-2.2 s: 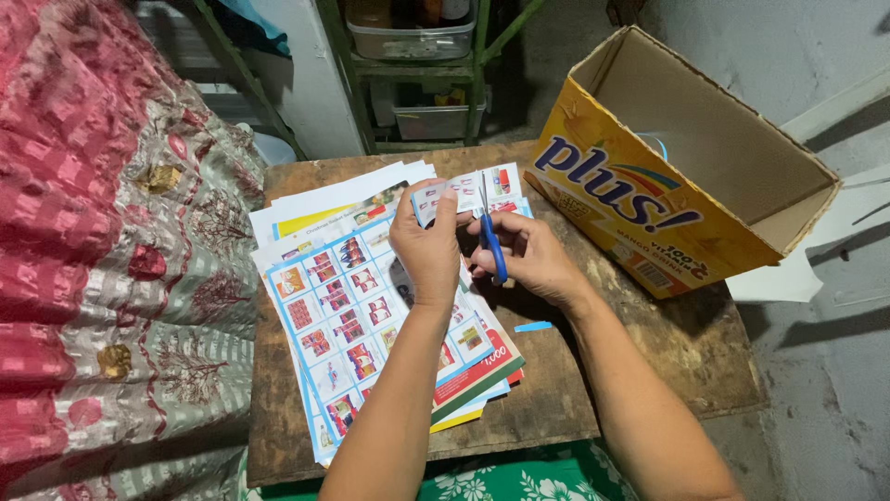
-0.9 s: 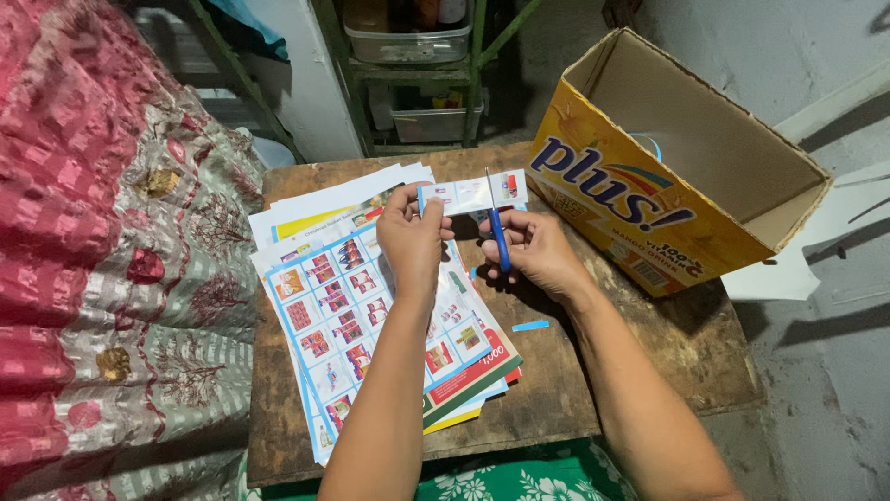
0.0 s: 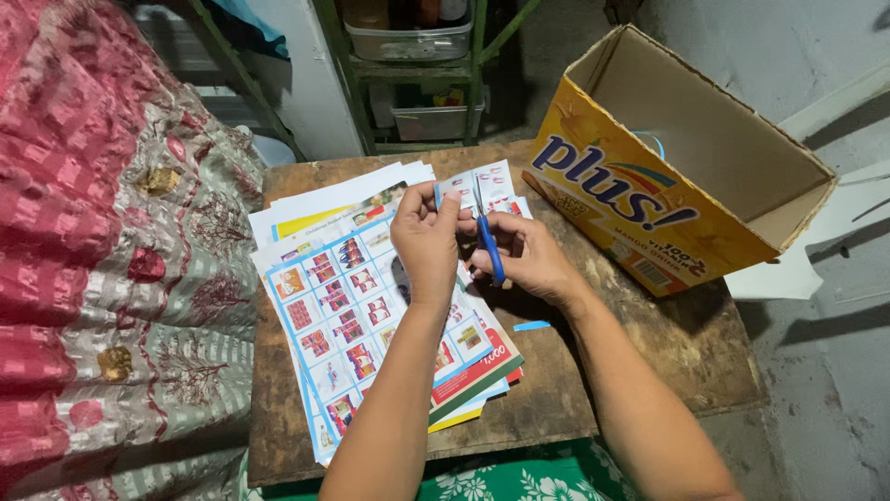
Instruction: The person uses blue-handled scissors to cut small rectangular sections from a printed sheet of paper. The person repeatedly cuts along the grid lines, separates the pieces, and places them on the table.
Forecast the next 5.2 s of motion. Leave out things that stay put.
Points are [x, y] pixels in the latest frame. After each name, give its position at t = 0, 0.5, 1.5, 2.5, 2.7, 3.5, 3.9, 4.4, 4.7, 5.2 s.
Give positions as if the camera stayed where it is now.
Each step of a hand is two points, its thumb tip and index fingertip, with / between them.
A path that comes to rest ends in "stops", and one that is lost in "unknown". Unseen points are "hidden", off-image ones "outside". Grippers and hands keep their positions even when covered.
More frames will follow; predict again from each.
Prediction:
blue-handled scissors: [485, 232] [486, 233] [497, 227] [518, 208] [510, 214] [487, 235] [478, 242] [490, 209] [507, 128] [511, 94]
short printed paper strip: [470, 189] [469, 189] [479, 191] [497, 218] hidden hidden hidden hidden hidden hidden
blue-bordered picture grid sheet: [364, 317] [364, 317] [364, 317] [364, 317] [364, 317] [388, 315] [392, 302] [394, 232] [387, 127] [379, 92]
left hand: [452, 191]/[449, 190] [451, 190]/[449, 189] [451, 197]/[448, 189] [484, 210]/[477, 208] [453, 197]/[441, 195] [406, 243]/[380, 217] [406, 214]/[396, 197] [396, 183]/[361, 144] [411, 179]/[409, 192] [415, 182]/[420, 177]
right hand: [473, 261]/[463, 226] [476, 264]/[465, 227] [486, 251]/[483, 234] [501, 227]/[505, 206] [495, 232]/[496, 210] [467, 270]/[466, 228] [463, 282]/[463, 236] [472, 236]/[481, 198] [475, 156]/[491, 118] [476, 129]/[494, 89]

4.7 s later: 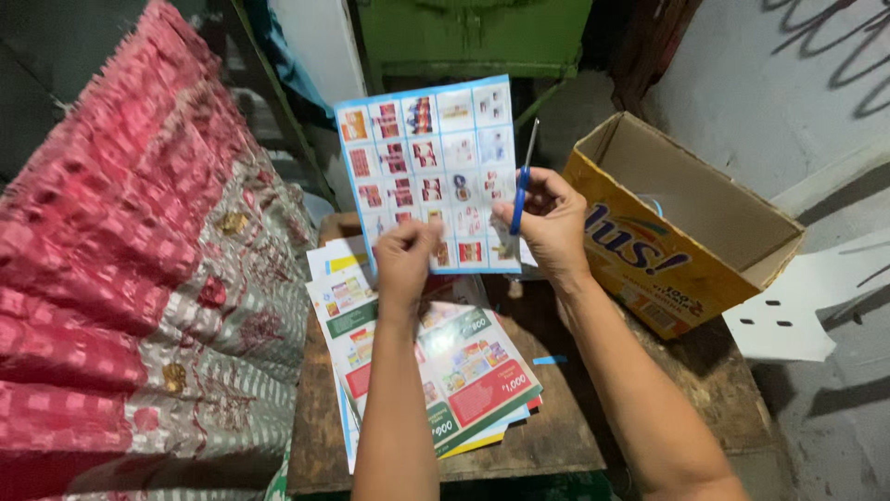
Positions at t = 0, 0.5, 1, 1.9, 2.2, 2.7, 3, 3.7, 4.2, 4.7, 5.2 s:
blue-handled scissors: [523, 184] [526, 158] [480, 257] [472, 253] [473, 255] [477, 248] [479, 247] [486, 241] [495, 230] [500, 225] [507, 222]
blue-bordered picture grid sheet: [431, 178] [427, 153] [362, 153] [385, 151] [384, 156] [398, 159] [401, 159] [415, 158] [433, 157] [441, 158] [451, 158]
left hand: [443, 223]/[441, 234] [446, 226]/[450, 223] [408, 206]/[406, 199] [424, 209]/[425, 207] [424, 208]/[425, 207] [436, 211]/[438, 213] [439, 213]/[442, 214] [447, 217]/[451, 221] [458, 223]/[461, 232] [463, 224]/[465, 228] [470, 228]/[475, 233]
right hand: [497, 204]/[510, 176] [498, 183]/[512, 154] [470, 281]/[463, 254] [463, 281]/[457, 253] [463, 283]/[459, 254] [464, 272]/[462, 249] [465, 267]/[461, 248] [471, 261]/[467, 242] [481, 248]/[477, 232] [488, 242]/[480, 230] [492, 239]/[487, 225]

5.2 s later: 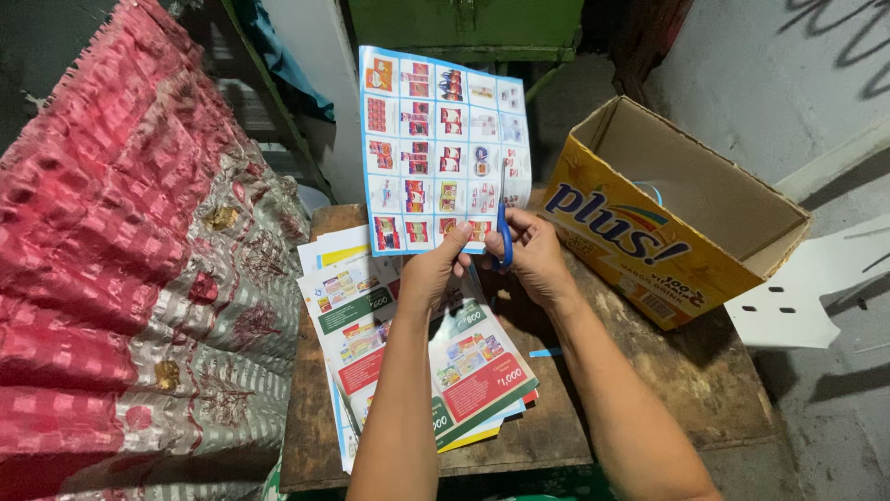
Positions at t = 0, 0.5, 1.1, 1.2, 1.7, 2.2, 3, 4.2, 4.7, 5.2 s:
blue-handled scissors: [503, 218] [509, 215] [500, 233] [495, 237] [498, 248] stops
blue-bordered picture grid sheet: [442, 153] [451, 153] [474, 169] [475, 179] [456, 209] [450, 221] [445, 232] [450, 249] [453, 256] [453, 260]
left hand: [465, 226]/[470, 230] [469, 230]/[471, 232] [490, 297]/[494, 295] [458, 223]/[464, 228] [436, 101]/[429, 105] [445, 122]/[434, 130] [445, 140]/[436, 146] [460, 165]/[450, 172] [467, 175]/[457, 181] [469, 187]/[457, 192]
right hand: [487, 237]/[483, 222] [495, 229]/[491, 218] [491, 262]/[481, 233] [485, 273]/[476, 245] [490, 281]/[474, 251] [484, 277]/[473, 248] [481, 279]/[470, 253] [479, 277]/[472, 250] [481, 273]/[472, 244] [481, 270]/[472, 245]

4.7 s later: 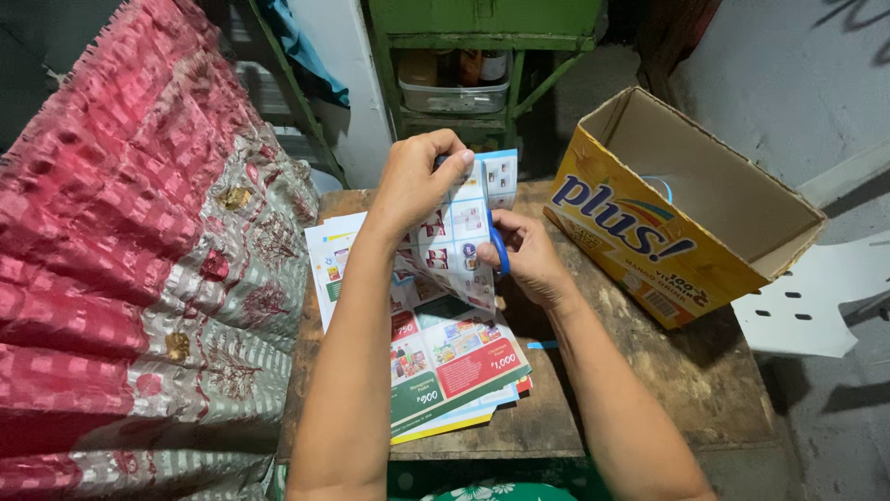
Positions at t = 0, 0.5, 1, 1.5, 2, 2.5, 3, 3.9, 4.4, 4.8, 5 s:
blue-handled scissors: [492, 227] [492, 226] [490, 225] [481, 231] [472, 247] [475, 261] [461, 246] [533, 197] [523, 200] [534, 196] [535, 198]
blue-bordered picture grid sheet: [448, 234] [448, 238] [447, 246] [442, 257] [439, 256] [432, 252] [430, 250] [375, 294] stops
long five-picture paper strip: hidden hidden hidden hidden hidden hidden [462, 191] [446, 178] [450, 189] [454, 191] [450, 198]
left hand: [468, 154]/[459, 161] [470, 166]/[459, 172] [470, 180]/[458, 183] [488, 192]/[468, 179] [475, 178]/[466, 175] [454, 150]/[438, 145] [438, 132]/[421, 134] [404, 150]/[404, 155] [398, 175]/[401, 170] [399, 182]/[405, 180] [377, 188]/[394, 172]
right hand: [478, 254]/[471, 226] [478, 251]/[471, 226] [476, 250]/[472, 230] [468, 258]/[468, 239] [458, 272]/[451, 242] [462, 277]/[430, 246] [448, 252]/[436, 236] [521, 201]/[521, 183] [505, 217]/[512, 186] [513, 210]/[521, 180] [514, 209]/[522, 182]

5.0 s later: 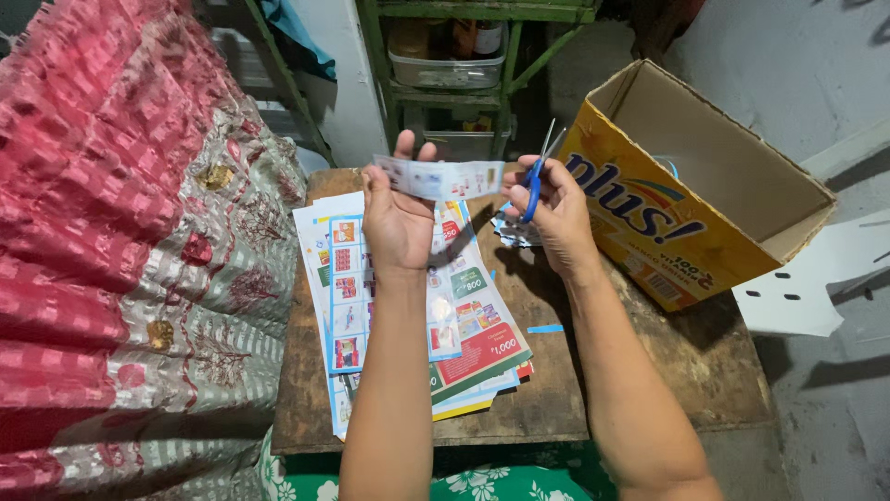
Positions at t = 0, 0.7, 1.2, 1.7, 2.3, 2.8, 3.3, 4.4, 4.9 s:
blue-handled scissors: [537, 178] [552, 171] [554, 170] [556, 170] [561, 167] [574, 158] [568, 159] [586, 162] [579, 163]
long five-picture paper strip: [448, 180] [460, 188] [452, 187] [451, 183] [449, 195] [441, 194] [436, 188] [501, 212] [469, 177]
left hand: [369, 169]/[388, 151] [367, 176]/[388, 149] [359, 177]/[379, 152] [400, 170]/[419, 144] [495, 189]/[484, 184] [483, 181]/[474, 179] [475, 182]/[465, 175] [460, 258]/[475, 250] [401, 186]/[400, 183]
right hand: [515, 190]/[523, 162] [528, 191]/[538, 162] [530, 189]/[542, 160] [529, 187]/[543, 161] [534, 188]/[549, 159] [547, 178]/[558, 151] [549, 177]/[553, 153] [544, 186]/[574, 133] [540, 185]/[557, 154]

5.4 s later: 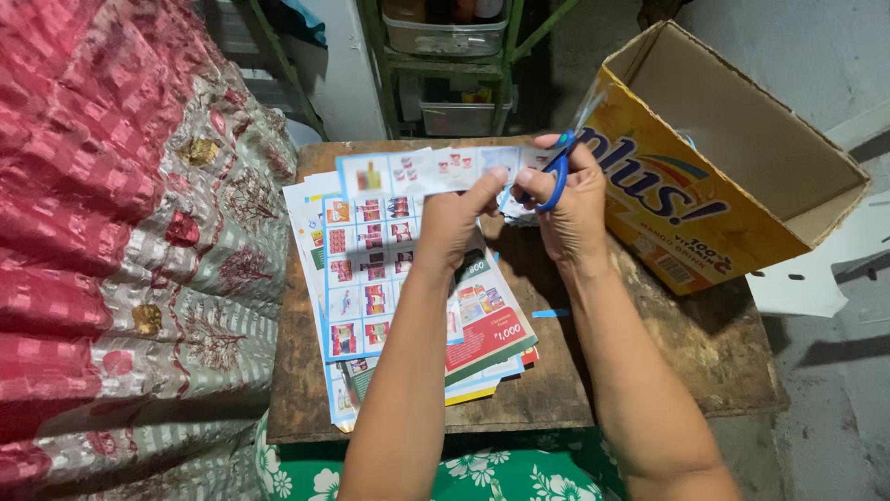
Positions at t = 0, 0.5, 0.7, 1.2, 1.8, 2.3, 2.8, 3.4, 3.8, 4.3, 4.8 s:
blue-handled scissors: [563, 153] [584, 139] [563, 150] [511, 221] [495, 219] [510, 207] [511, 206] [508, 210] [500, 217] [504, 212] [506, 210]
long five-picture paper strip: [448, 167] [431, 170] [417, 166] [458, 178] [389, 166] [398, 160] [400, 160] [399, 160] [428, 166] stops
left hand: [499, 174]/[496, 184] [482, 166]/[481, 177] [465, 157]/[466, 166] [503, 183]/[506, 196] [440, 157]/[442, 155] [452, 159]/[457, 158] [454, 159]/[457, 158] [452, 157]/[455, 162] [480, 163]/[479, 182] [486, 165]/[484, 183] [487, 165]/[486, 184]
right hand: [524, 173]/[539, 143] [544, 165]/[560, 136] [531, 169]/[541, 147] [489, 249]/[486, 220] [487, 257]/[475, 214] [496, 242]/[488, 200] [498, 238]/[489, 199] [497, 242]/[486, 200] [492, 248]/[480, 210] [495, 246]/[484, 210] [499, 244]/[490, 211]

